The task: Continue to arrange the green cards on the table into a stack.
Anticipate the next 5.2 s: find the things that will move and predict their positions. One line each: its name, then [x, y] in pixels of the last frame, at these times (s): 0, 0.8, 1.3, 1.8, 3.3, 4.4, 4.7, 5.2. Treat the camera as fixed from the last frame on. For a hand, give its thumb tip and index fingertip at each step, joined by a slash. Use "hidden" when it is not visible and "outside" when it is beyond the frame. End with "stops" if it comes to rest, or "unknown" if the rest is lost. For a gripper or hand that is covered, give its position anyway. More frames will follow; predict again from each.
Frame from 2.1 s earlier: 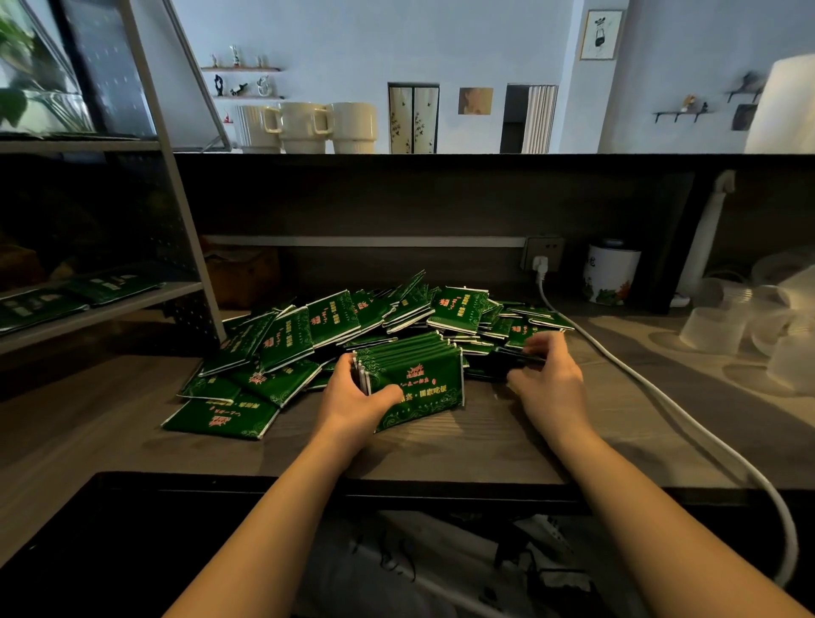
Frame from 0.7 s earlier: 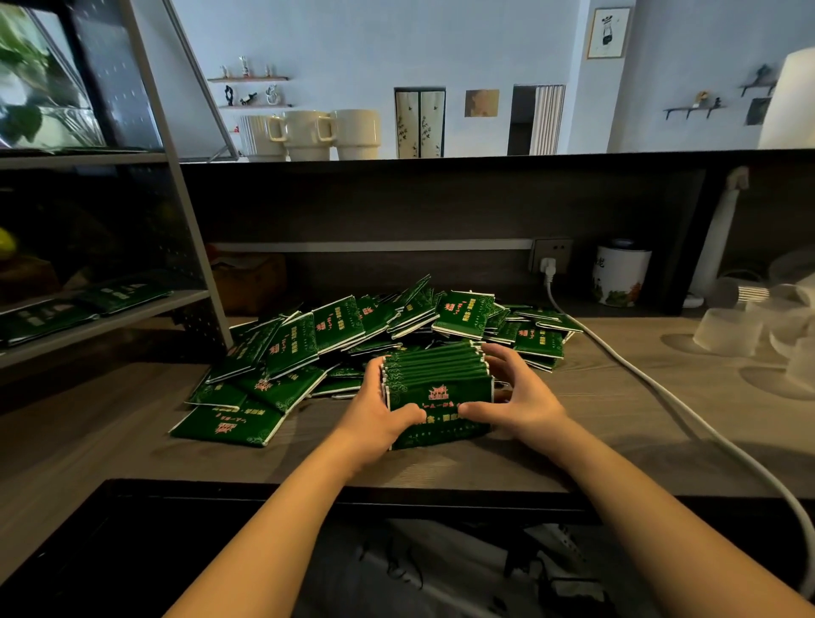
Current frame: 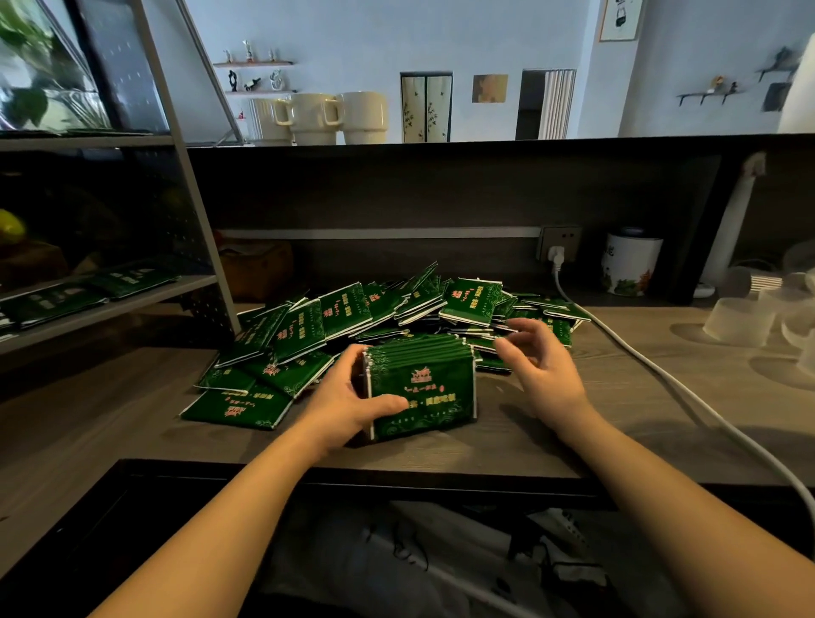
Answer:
stack of green cards: [420, 386] [391, 376] [394, 378] [398, 381] [385, 375] [407, 379] stops
green card: hidden [485, 296] [468, 329] [403, 396] hidden hidden hidden hidden
green card: hidden hidden hidden [468, 300] [468, 300] [517, 306] [485, 339] [419, 396]
left hand: [409, 408]/[369, 350] [379, 384]/[333, 337] [388, 386]/[338, 340] [398, 409]/[361, 345] [374, 382]/[341, 345] [399, 396]/[347, 341] [400, 391]/[344, 340] [402, 403]/[355, 346]
right hand: [493, 344]/[503, 323] [500, 309]/[499, 297] [501, 354]/[502, 346] [435, 403]/[441, 360] [461, 315]/[473, 296] [550, 307]/[554, 300] [509, 352]/[503, 335] [426, 403]/[437, 375]

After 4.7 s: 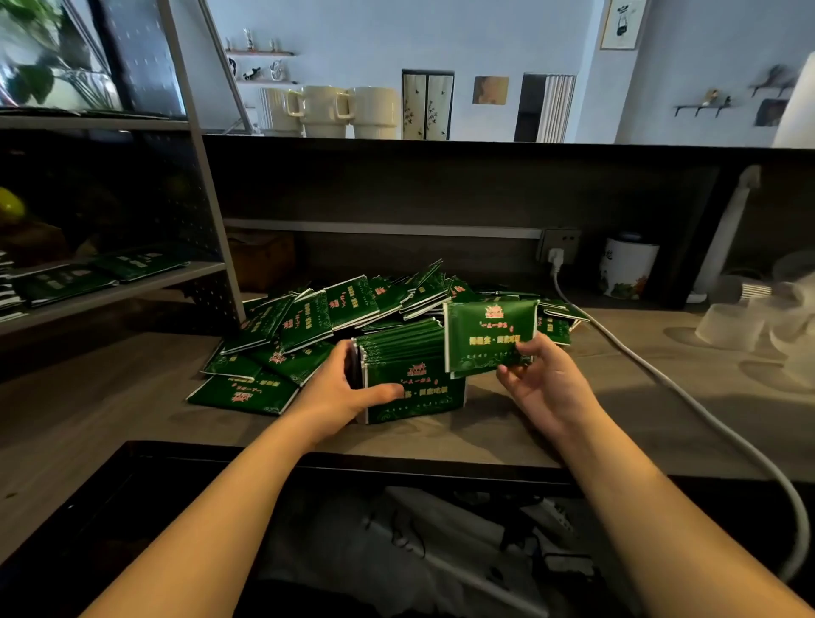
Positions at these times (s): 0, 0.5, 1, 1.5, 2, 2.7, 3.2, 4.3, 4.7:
stack of green cards: [407, 372] [411, 373] [420, 391] [385, 356] [352, 351] [351, 353] [376, 373] [390, 376] [382, 378]
green card: [490, 335] [424, 388] hidden hidden hidden hidden hidden hidden hidden
small bunch of green cards: hidden hidden hidden hidden hidden [430, 299] [495, 313] [411, 391] hidden
left hand: [407, 382]/[351, 331] [409, 394]/[362, 338] [413, 421]/[364, 342] [394, 368]/[339, 326] [349, 351]/[298, 322] [352, 355]/[293, 324] [378, 384]/[307, 331] [401, 406]/[336, 333] [387, 393]/[323, 330]
right hand: [514, 348]/[508, 331] [432, 394]/[443, 368] [426, 419]/[446, 337] [446, 355]/[455, 331] [422, 304]/[429, 277] [432, 312]/[426, 295] [528, 324]/[524, 323] [418, 412]/[431, 356] [390, 412]/[407, 354]

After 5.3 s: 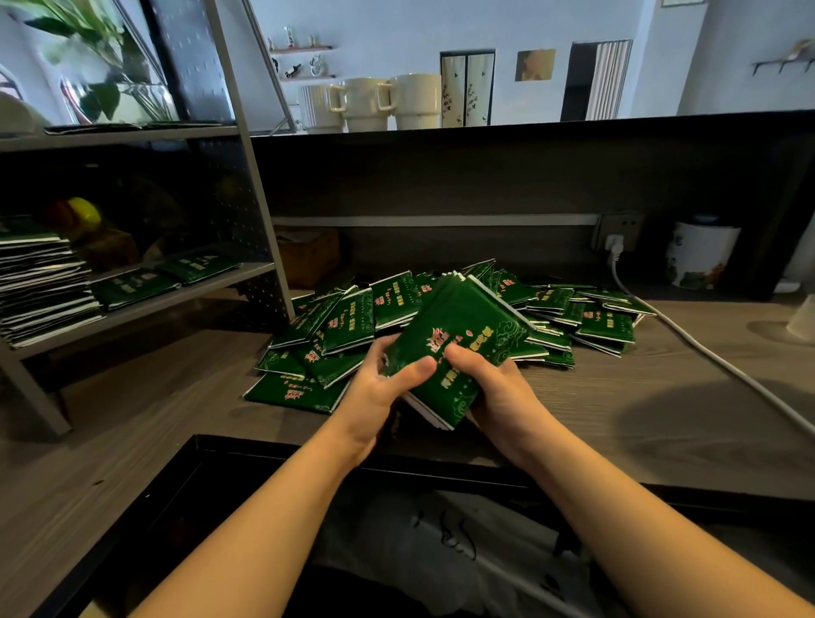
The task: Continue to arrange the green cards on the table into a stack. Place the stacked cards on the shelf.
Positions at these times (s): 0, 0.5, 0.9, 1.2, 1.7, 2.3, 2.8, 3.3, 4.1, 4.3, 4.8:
stack of green cards: [456, 347] [434, 365] [438, 369] [437, 359] [303, 313] [240, 381] [226, 384] [208, 367] [164, 303] [172, 285] [149, 232]
left hand: [441, 361]/[419, 339] [433, 348]/[410, 316] [436, 348]/[415, 317] [427, 342]/[407, 312] [279, 314]/[289, 292] [222, 393]/[256, 315] [187, 440]/[201, 347] [175, 392]/[162, 321] [155, 286]/[141, 269] [168, 256]/[175, 256] [115, 202]/[105, 211]
right hand: [438, 364]/[437, 339] [415, 402]/[451, 318] [412, 392]/[450, 325] [409, 354]/[414, 319] [275, 275]/[263, 293] [233, 370]/[254, 324] [224, 424]/[253, 339] [213, 399]/[238, 334] [173, 305]/[201, 314] [162, 286]/[183, 259] [152, 210]/[149, 230]

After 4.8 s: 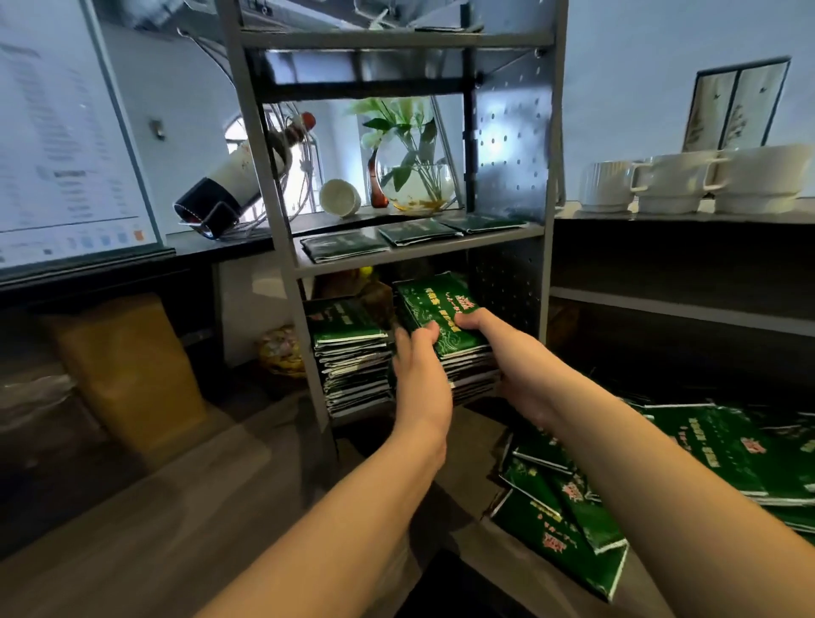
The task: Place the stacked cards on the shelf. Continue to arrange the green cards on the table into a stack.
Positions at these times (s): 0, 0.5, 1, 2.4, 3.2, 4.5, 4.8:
stack of green cards: [446, 334] [424, 332] [422, 335] [412, 343] stops
stack of green cards: [558, 540] [558, 540] [558, 540] [558, 540] [563, 545] [616, 556] [721, 555]
left hand: [437, 314]/[413, 307] [417, 316]/[402, 311] [421, 363]/[397, 347] [515, 465]/[501, 433] [545, 524]/[521, 498] [577, 554]/[584, 529] [624, 569]/[621, 518]
right hand: [457, 318]/[444, 329] [429, 304]/[423, 310] [438, 303]/[430, 292] [529, 415]/[542, 372] [582, 582]/[599, 539] [628, 600]/[632, 564] [747, 592]/[745, 570]

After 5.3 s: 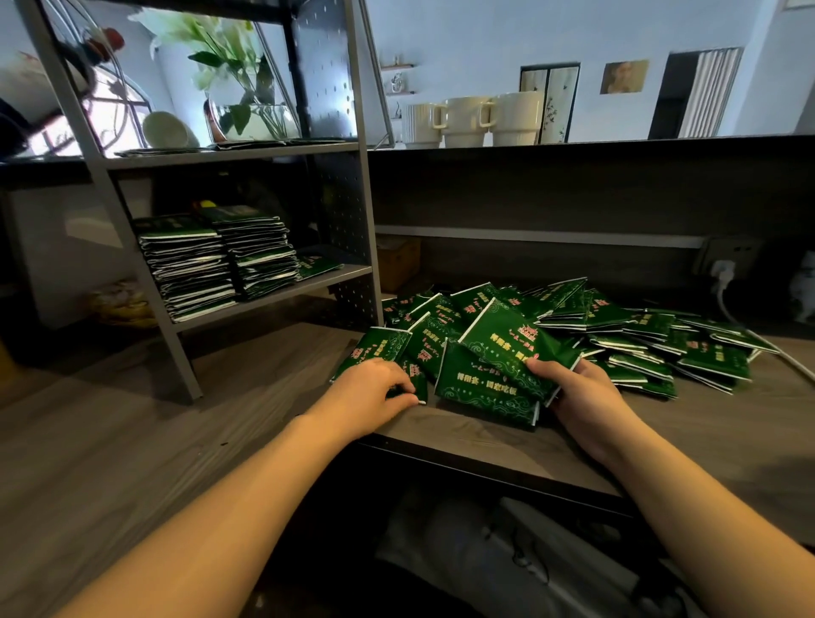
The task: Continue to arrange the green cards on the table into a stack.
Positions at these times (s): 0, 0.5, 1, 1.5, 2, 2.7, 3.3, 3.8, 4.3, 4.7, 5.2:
stack of green cards: [506, 366] [516, 361] [532, 351] [591, 354] [557, 380] [550, 390] [563, 396] [568, 377] [564, 379] [565, 376] [568, 384]
green card: [407, 380] [408, 380] [420, 358] [498, 378] [541, 410] hidden hidden hidden hidden hidden hidden
small bunch of green cards: hidden hidden hidden hidden hidden hidden hidden [666, 328] [664, 327] [695, 339] [673, 373]
left hand: [419, 398]/[415, 388] [425, 403]/[421, 392] [392, 331]/[397, 340] [454, 343]/[462, 354] [523, 403]/[504, 369] [531, 382]/[511, 358] [536, 382]/[539, 364] [543, 362]/[537, 343] [543, 361]/[513, 335] [539, 365]/[533, 359] [557, 377]/[539, 356]
right hand: [528, 365]/[521, 356] [540, 360]/[534, 352] [555, 351]/[551, 345] [621, 355]/[604, 344] [583, 379]/[581, 363] [564, 404]/[570, 379] [589, 367]/[585, 357] [647, 349]/[651, 321] [669, 341]/[664, 328] [703, 359]/[701, 350] [659, 388]/[664, 359]

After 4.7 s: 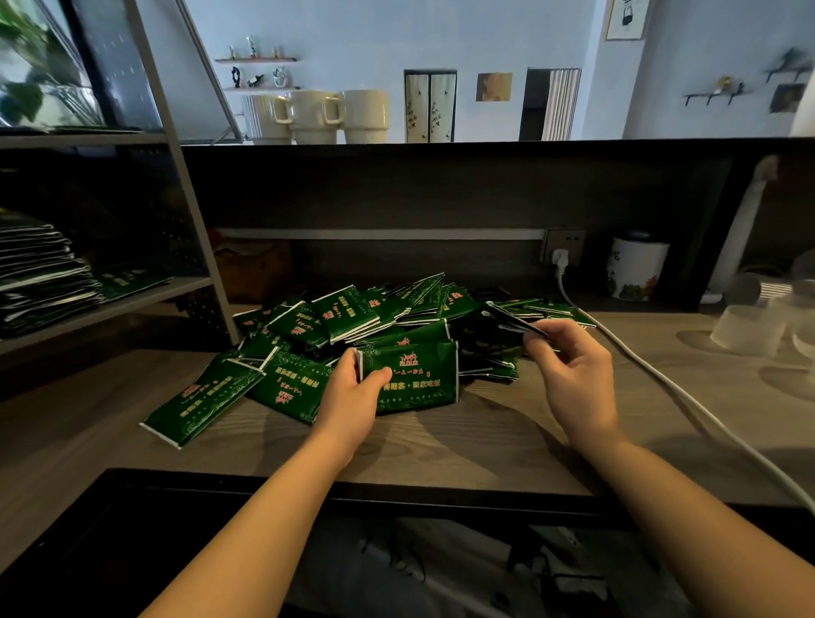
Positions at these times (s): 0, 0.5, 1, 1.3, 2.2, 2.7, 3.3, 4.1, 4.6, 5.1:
stack of green cards: [409, 375] [416, 381] [400, 373] [386, 377] [437, 382] [443, 393] [444, 395] [438, 381] stops
small bunch of green cards: [520, 324] [506, 357] [499, 346] [452, 377] hidden hidden hidden hidden hidden hidden
green card: hidden hidden hidden hidden [547, 339] [547, 339] [547, 339] [535, 337] [550, 335] [448, 395]
left hand: [390, 366]/[380, 362] [408, 375]/[391, 356] [394, 363]/[356, 334] [392, 351]/[375, 335] [423, 410]/[410, 364] [423, 406]/[410, 355] [421, 409]/[406, 363] [426, 385]/[380, 343] [429, 376]/[384, 345] [417, 358]/[378, 341]
right hand: [527, 341]/[524, 333] [496, 373]/[498, 345] [523, 349]/[510, 335] [477, 383]/[472, 355] [455, 405]/[459, 349] [466, 410]/[467, 364] [458, 404]/[467, 363] [539, 350]/[541, 334] [582, 343]/[571, 336] [475, 394]/[494, 398]

